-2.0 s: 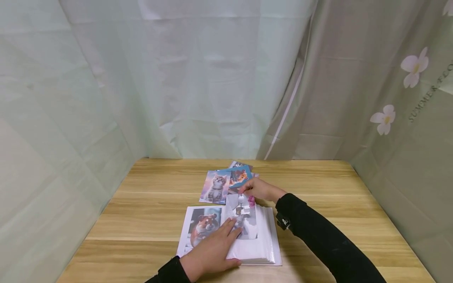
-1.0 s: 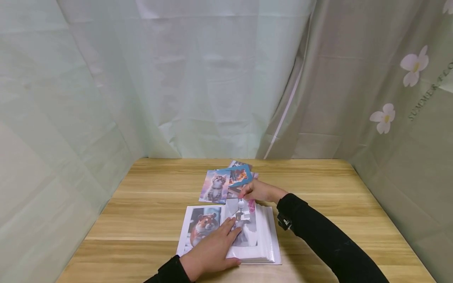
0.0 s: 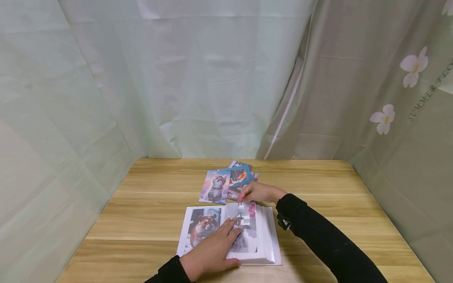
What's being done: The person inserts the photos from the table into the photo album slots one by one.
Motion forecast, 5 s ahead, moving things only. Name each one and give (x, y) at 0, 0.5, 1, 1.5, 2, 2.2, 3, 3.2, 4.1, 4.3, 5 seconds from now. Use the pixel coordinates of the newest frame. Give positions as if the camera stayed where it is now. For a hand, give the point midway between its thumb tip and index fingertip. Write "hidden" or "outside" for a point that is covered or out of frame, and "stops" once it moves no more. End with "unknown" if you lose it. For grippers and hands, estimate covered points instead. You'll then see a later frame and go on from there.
clear plastic album page: (245, 234) (245, 234) (245, 234) (245, 234) (245, 234) (245, 234) (245, 234) (245, 233) (240, 228) (237, 224) (213, 225)
right hand: (233, 203) (233, 204) (232, 205) (231, 204) (230, 207) (230, 207) (231, 206) (232, 203) (240, 194) (242, 192) (245, 193)

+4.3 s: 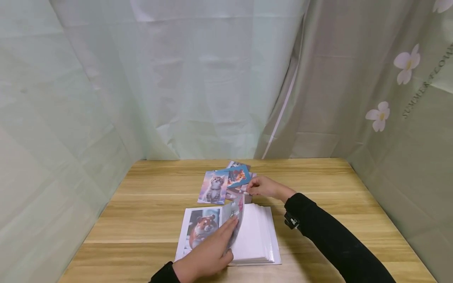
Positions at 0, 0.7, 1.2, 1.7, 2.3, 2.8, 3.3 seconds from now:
clear plastic album page: (236, 224) (211, 226) (206, 230) (205, 233) stops
left hand: (226, 235) (197, 222) (187, 231) (185, 240) (186, 244) (186, 245) unknown
right hand: (240, 192) (243, 193) (243, 193) (243, 193) (243, 191) (245, 178) unknown

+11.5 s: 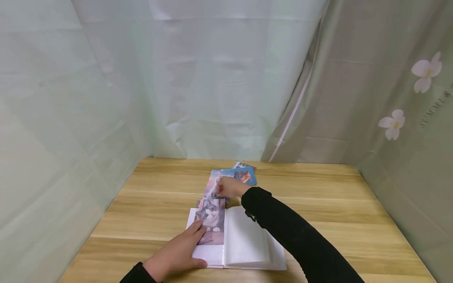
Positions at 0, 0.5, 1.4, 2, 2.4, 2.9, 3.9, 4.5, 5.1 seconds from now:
gray and white cat photo with mauve background: (210, 221) (210, 222) (209, 229) (209, 233) (209, 235) (210, 235) (207, 232) stops
left hand: (200, 247) (199, 249) (198, 249) (198, 248) (198, 248) (198, 249) (224, 247) (234, 246) unknown
right hand: (211, 196) (206, 200) (203, 206) (204, 208) (204, 210) (204, 209) (231, 188) (242, 174) unknown

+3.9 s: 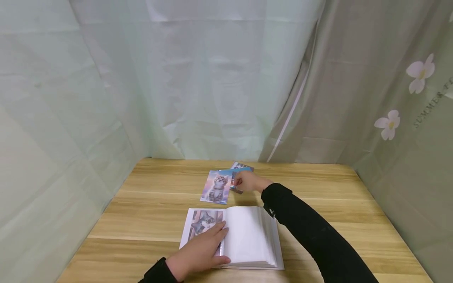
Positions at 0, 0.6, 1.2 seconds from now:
left hand: (222, 247) (231, 246) unknown
right hand: (229, 188) (240, 174) unknown

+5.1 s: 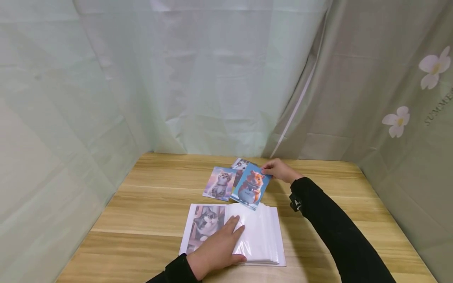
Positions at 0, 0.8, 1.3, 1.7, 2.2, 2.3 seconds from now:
right hand: (253, 172) (246, 170) stops

